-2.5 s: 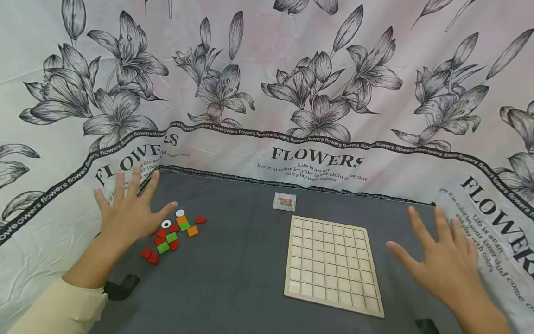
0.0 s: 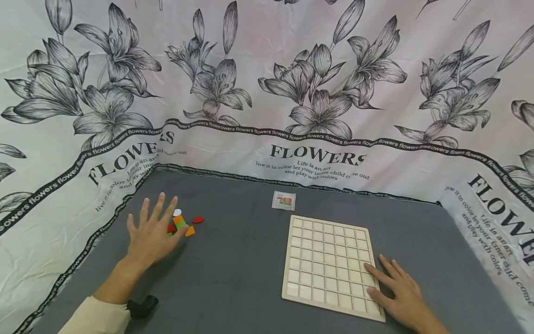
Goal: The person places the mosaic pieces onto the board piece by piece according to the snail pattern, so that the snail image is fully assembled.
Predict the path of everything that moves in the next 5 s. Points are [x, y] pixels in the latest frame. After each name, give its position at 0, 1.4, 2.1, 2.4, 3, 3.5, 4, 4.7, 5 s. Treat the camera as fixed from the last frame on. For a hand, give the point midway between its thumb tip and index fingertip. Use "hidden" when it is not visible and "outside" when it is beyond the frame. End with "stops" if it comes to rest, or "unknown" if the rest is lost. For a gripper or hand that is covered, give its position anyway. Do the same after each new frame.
red quarter-circle tile: [198, 220] [198, 220] [206, 223] [208, 223] [217, 222] [250, 226] [293, 236] [331, 245] [344, 249]
left hand: [190, 211] [206, 219] [212, 221] [214, 221] [224, 223] [256, 227] [297, 236] [337, 242] [349, 246]

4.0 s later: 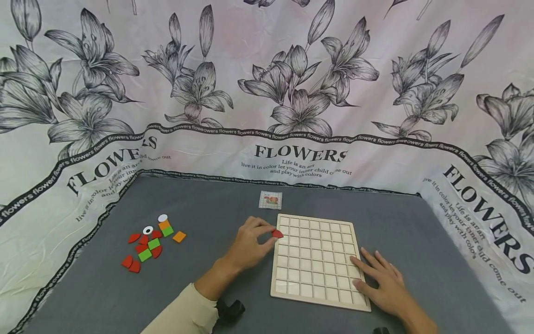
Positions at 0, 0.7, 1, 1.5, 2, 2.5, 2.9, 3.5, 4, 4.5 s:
red quarter-circle tile: [278, 234] [316, 240] [329, 244] [338, 247] stops
left hand: [282, 233] [321, 237] [333, 241] [343, 244] [339, 244] [324, 232] [290, 227] [237, 229] [185, 230] [165, 241]

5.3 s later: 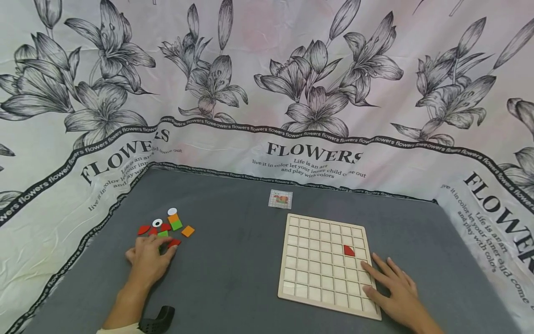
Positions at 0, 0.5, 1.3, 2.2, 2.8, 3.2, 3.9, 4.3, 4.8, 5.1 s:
red quarter-circle tile: [174, 243] [181, 243] [186, 243] [238, 256] [239, 253] [239, 252] [263, 246] [297, 246] [334, 253] [348, 259]
left hand: [183, 242] [189, 243] [194, 240] [241, 243] [250, 251] [247, 249] [270, 244] [303, 244] [339, 249] [354, 256]

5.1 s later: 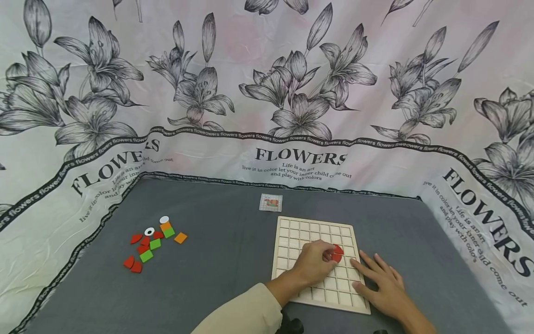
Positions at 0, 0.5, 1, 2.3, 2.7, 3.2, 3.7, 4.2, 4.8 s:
orange square tile: [180, 238] [180, 238] [180, 238] [180, 238] [180, 238] [180, 238] [187, 236] [191, 234] [224, 227]
left hand: [341, 254] [346, 256] [344, 254] [235, 218] [202, 219] [181, 230] [193, 234] [197, 232] [229, 226]

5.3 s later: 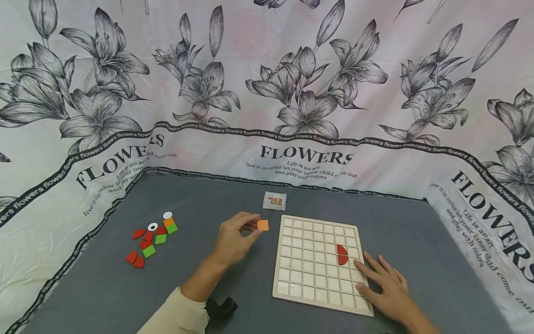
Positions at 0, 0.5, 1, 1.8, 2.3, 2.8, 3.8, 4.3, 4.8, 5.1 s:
orange square tile: [263, 225] [299, 230] [324, 237] [332, 247] stops
orange square tile: [169, 223] [169, 223] [169, 223] [169, 223] [169, 223] [169, 223] [169, 223] [177, 218] [183, 215] [193, 214]
left hand: [267, 223] [304, 227] [328, 234] [335, 242] [320, 229] [275, 213] [178, 213] [182, 215] [188, 212] [197, 212]

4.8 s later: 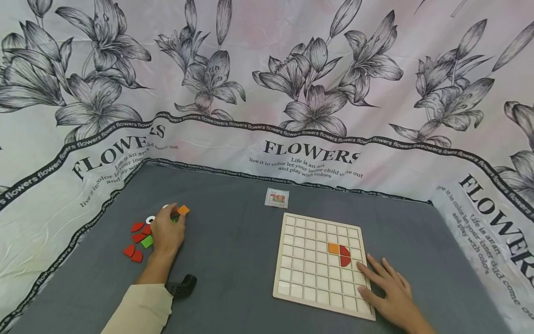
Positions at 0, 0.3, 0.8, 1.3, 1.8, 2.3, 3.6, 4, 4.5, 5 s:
orange square tile: [184, 211] [194, 210] [235, 220] [281, 232] [313, 244] [330, 253] [334, 260] stops
left hand: [188, 208] [198, 208] [239, 218] [286, 230] [318, 241] [334, 249] [335, 242] [301, 225] [250, 218] [195, 219]

